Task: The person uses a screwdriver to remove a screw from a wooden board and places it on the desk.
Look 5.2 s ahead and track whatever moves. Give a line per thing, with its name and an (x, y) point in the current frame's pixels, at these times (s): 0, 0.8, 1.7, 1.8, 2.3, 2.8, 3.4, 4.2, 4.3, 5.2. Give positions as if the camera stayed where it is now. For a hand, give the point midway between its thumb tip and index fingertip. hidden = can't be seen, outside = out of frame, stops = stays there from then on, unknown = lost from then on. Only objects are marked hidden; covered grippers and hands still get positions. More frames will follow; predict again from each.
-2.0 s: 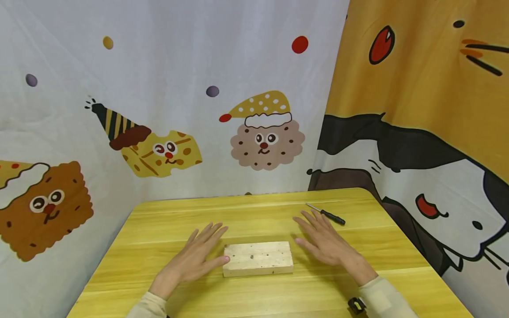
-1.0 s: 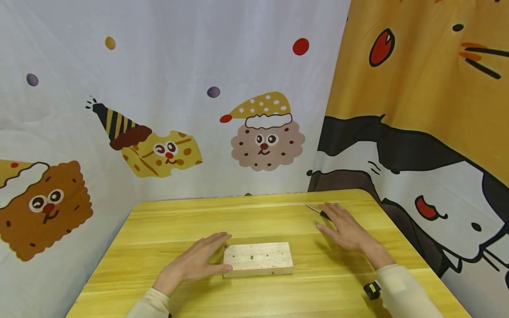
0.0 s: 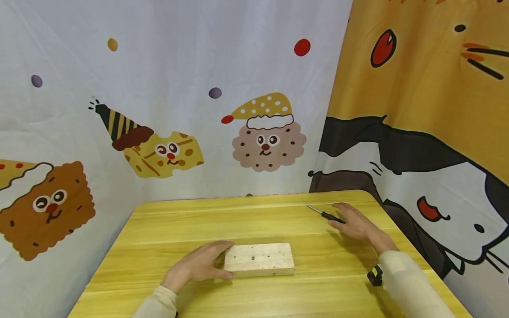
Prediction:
black-handled screwdriver: (327, 216) (327, 216) (326, 216) (326, 215) (327, 216) (326, 216) (315, 215) (290, 222) (288, 224) (266, 237)
right hand: (331, 213) (336, 219) (337, 223) (337, 222) (339, 221) (338, 220) (326, 216) (301, 220) (298, 222) (267, 230)

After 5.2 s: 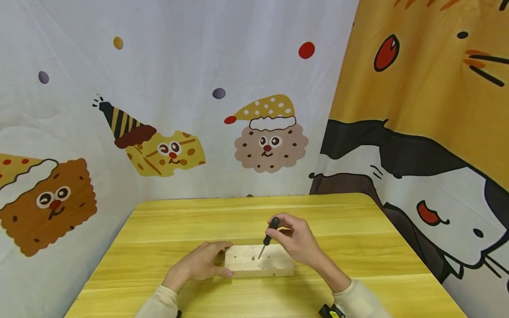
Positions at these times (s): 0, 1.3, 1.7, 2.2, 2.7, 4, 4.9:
black-handled screwdriver: (268, 238) (260, 242) (259, 243) (258, 243) (257, 243) (258, 243) (254, 240)
right hand: (269, 230) (258, 239) (257, 242) (256, 241) (255, 241) (255, 238) (252, 231)

